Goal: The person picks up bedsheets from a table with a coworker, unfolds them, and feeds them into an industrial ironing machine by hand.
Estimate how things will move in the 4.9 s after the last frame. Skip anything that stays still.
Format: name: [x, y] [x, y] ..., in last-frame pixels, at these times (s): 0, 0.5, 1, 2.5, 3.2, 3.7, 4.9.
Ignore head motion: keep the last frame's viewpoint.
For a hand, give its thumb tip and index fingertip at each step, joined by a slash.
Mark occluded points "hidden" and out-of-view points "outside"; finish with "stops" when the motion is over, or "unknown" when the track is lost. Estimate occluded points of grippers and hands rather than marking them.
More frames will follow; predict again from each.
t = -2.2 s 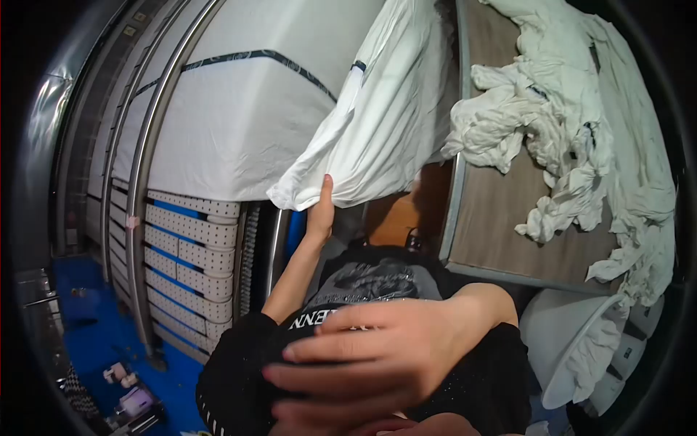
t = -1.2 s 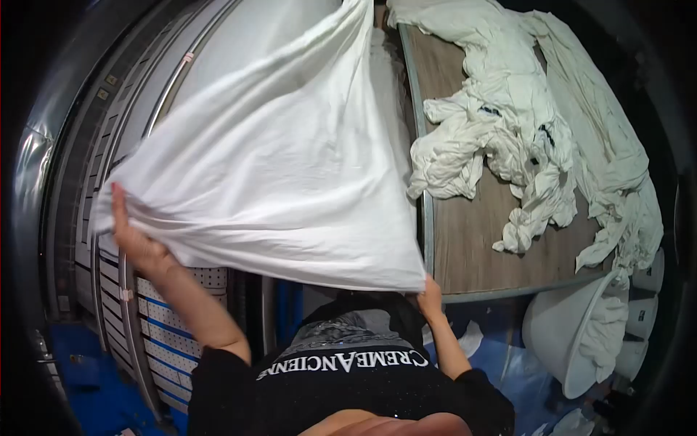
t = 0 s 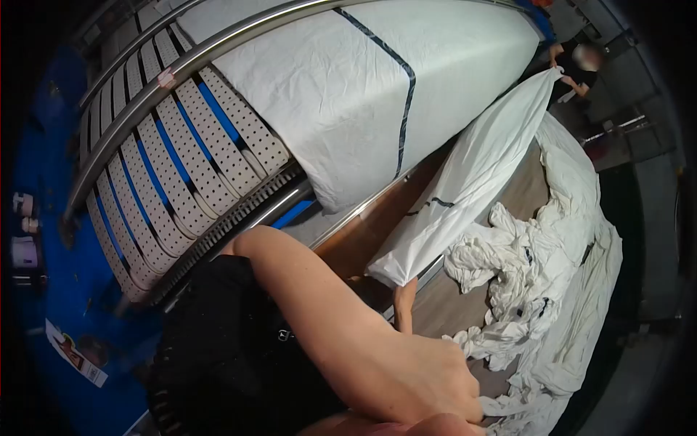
white bedsheet with dark stripe: [365, 93] [365, 93] [365, 93] [429, 68] [429, 69] [469, 53] [469, 53]
white bedsheet with dark stripe: [468, 180] [488, 172] [484, 181] [500, 184] [503, 193] [527, 198] [503, 190]
left hand: outside/[469, 420] [355, 180]/[345, 156] [390, 204]/[394, 205] [356, 154]/[348, 162] [363, 210]/[358, 216] [442, 221]/[449, 213] [385, 150]/[387, 153]
right hand: [400, 271]/[405, 268] [400, 258]/[406, 244] [401, 275]/[408, 265] [421, 266]/[411, 279] [440, 268]/[425, 268] [439, 269]/[457, 254] [464, 295]/[460, 290]

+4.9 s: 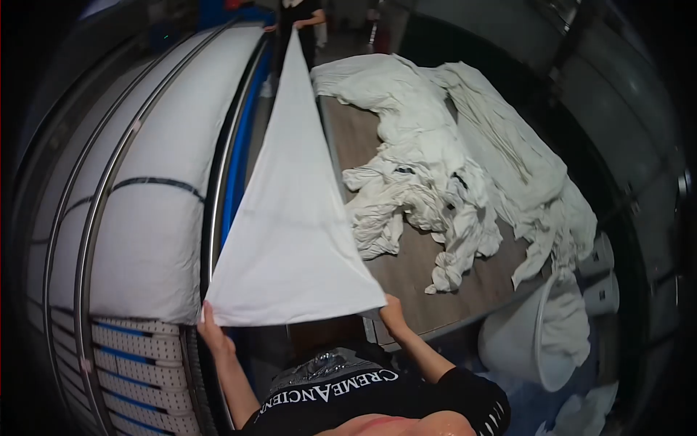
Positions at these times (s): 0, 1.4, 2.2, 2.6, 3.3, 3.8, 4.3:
white bedsheet with dark stripe: [294, 218] [212, 264] [208, 239] [238, 200] [332, 133] stops
white bedsheet with dark stripe: [403, 153] [403, 153] [403, 153] [403, 153] [439, 154] [401, 165] [359, 187]
left hand: [204, 303]/[210, 298] [166, 374]/[165, 377] [162, 297]/[143, 277] [158, 271]/[142, 257] [357, 171]/[351, 169] [400, 154]/[400, 162] [300, 227]/[286, 233]
right hand: [378, 298]/[373, 296] [288, 339]/[281, 323] [222, 361]/[216, 355] [309, 277]/[311, 270] [436, 173]/[435, 176] [427, 189]/[437, 190] [407, 229]/[412, 240]

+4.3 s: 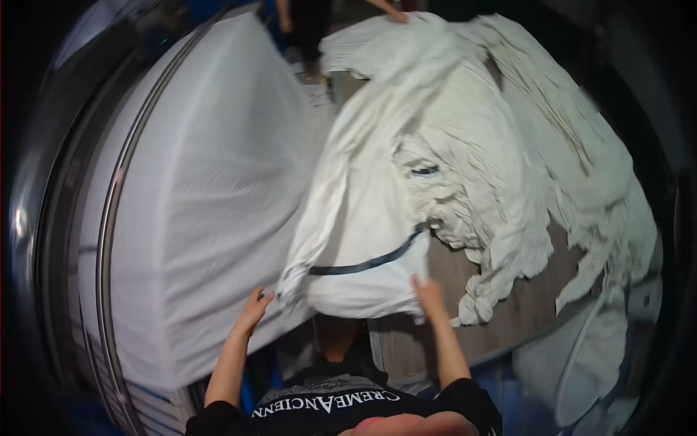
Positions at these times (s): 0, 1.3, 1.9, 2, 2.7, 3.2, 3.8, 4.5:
white bedsheet with dark stripe: [212, 207] [157, 316] [153, 309] [152, 316] [192, 228] stops
white bedsheet with dark stripe: [365, 207] [300, 207] [247, 240] [248, 245] [245, 265] [289, 207] [295, 194] [248, 293]
left hand: [270, 293]/[263, 291] [195, 386]/[210, 395] [208, 388]/[214, 387] [203, 398]/[209, 396] [255, 401]/[221, 384] [242, 344]/[239, 336] [229, 336]/[223, 328] [280, 417]/[275, 403]
right hand: [414, 278]/[422, 288] [342, 297]/[350, 293] [265, 335]/[279, 339] [270, 343]/[283, 346] [222, 368]/[237, 377] [363, 231]/[371, 220] [326, 267]/[333, 267] [294, 380]/[298, 374]

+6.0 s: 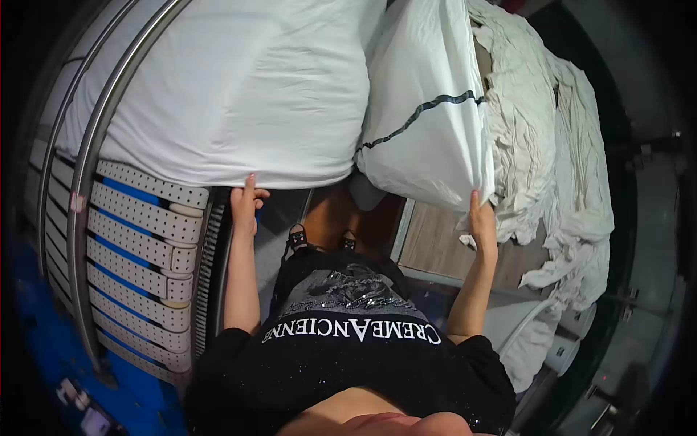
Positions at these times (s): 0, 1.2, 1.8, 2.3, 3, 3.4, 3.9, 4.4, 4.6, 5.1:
white bedsheet with dark stripe: [251, 98] [241, 83] [224, 63] stops
white bedsheet with dark stripe: [425, 114] [414, 108] [397, 92] [383, 72] [427, 72] [396, 75] [391, 108] [383, 127] [360, 138] [377, 136]
left hand: [252, 175]/[258, 179] [260, 183]/[259, 180] [258, 237]/[243, 229] outside [355, 166]/[348, 151] [222, 57]/[248, 20] [168, 38]/[183, 37] [326, 188]/[321, 174] [284, 166]/[286, 158] [357, 254]/[356, 255]
right hand: [473, 190]/[472, 207] [406, 198]/[411, 208] [444, 192]/[444, 206] [370, 210]/[383, 225] [364, 150]/[356, 162] [365, 114]/[389, 96] [432, 249]/[436, 241] [356, 219]/[352, 198] [364, 241]/[356, 228] [361, 243]/[361, 232]

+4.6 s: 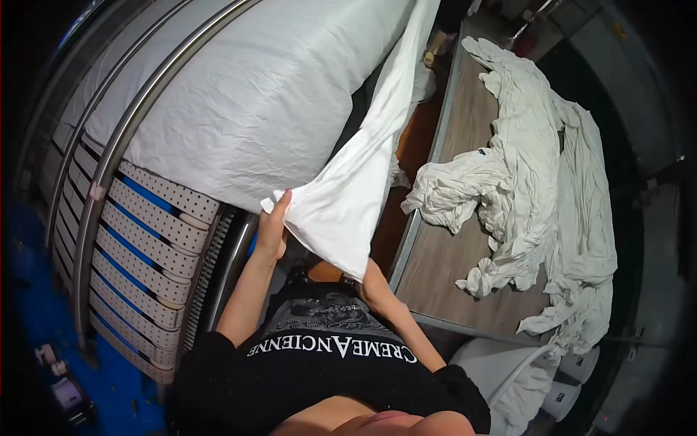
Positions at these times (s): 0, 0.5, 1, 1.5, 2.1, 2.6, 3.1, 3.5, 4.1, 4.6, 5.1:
white bedsheet with dark stripe: [251, 104] [251, 104] [254, 123] [249, 112] [269, 76] [263, 71] [261, 60] [241, 65] stops
white bedsheet with dark stripe: [359, 174] [392, 163] [379, 169] [388, 159] [403, 126] [405, 118] [422, 113] [422, 124] [423, 145] [369, 141] [292, 114]
left hand: [287, 192]/[291, 187] [345, 279]/[345, 281] [241, 206]/[258, 219] [267, 216]/[265, 221] [277, 213]/[277, 219] [296, 221]/[294, 226] [292, 226]/[292, 233] [388, 237]/[399, 245] [460, 308]/[452, 305] [272, 255]/[254, 271] [135, 193]/[128, 209]
right hand: [357, 272]/[351, 259] [355, 275]/[356, 265] [377, 271]/[374, 255] [369, 269]/[367, 255] [372, 256]/[376, 239] [386, 241]/[386, 227] [403, 227]/[398, 221] [426, 249]/[420, 241] [391, 275]/[393, 260] [342, 259]/[343, 247] [261, 255]/[258, 251]

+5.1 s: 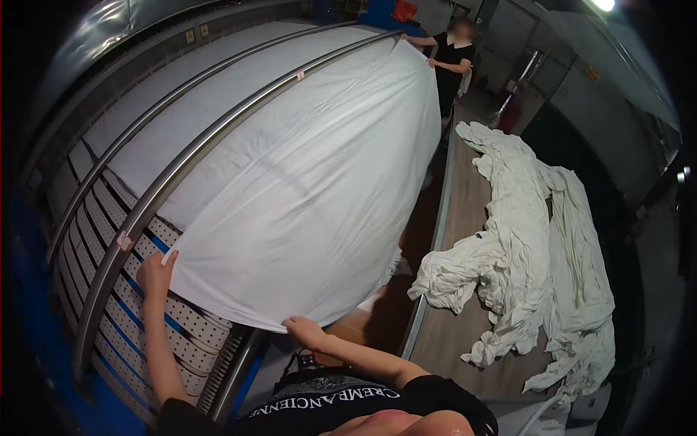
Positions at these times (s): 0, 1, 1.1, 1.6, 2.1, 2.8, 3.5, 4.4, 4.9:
white bedsheet with dark stripe: [316, 202] [314, 196] [320, 194] [386, 178] [386, 178] [386, 178] [386, 178] [304, 208] [291, 238]
white bedsheet with dark stripe: [521, 229] [521, 229] [521, 229] [534, 248] [528, 247] [481, 236] [443, 224] [435, 206] [414, 222]
left hand: [173, 254]/[162, 267] [277, 313]/[279, 316] [283, 306]/[286, 310] [331, 288]/[322, 291] [489, 296]/[487, 281] [406, 250]/[398, 246] [407, 323]/[396, 311] [298, 306]/[293, 304] [274, 345]/[272, 339]
right hand: [290, 331]/[287, 327] [273, 329]/[267, 305] [310, 313]/[304, 299] [532, 292]/[542, 302] [513, 261]/[511, 268] [473, 273]/[473, 274] [412, 296]/[400, 294] [423, 294]/[428, 286] [404, 298]/[409, 289]

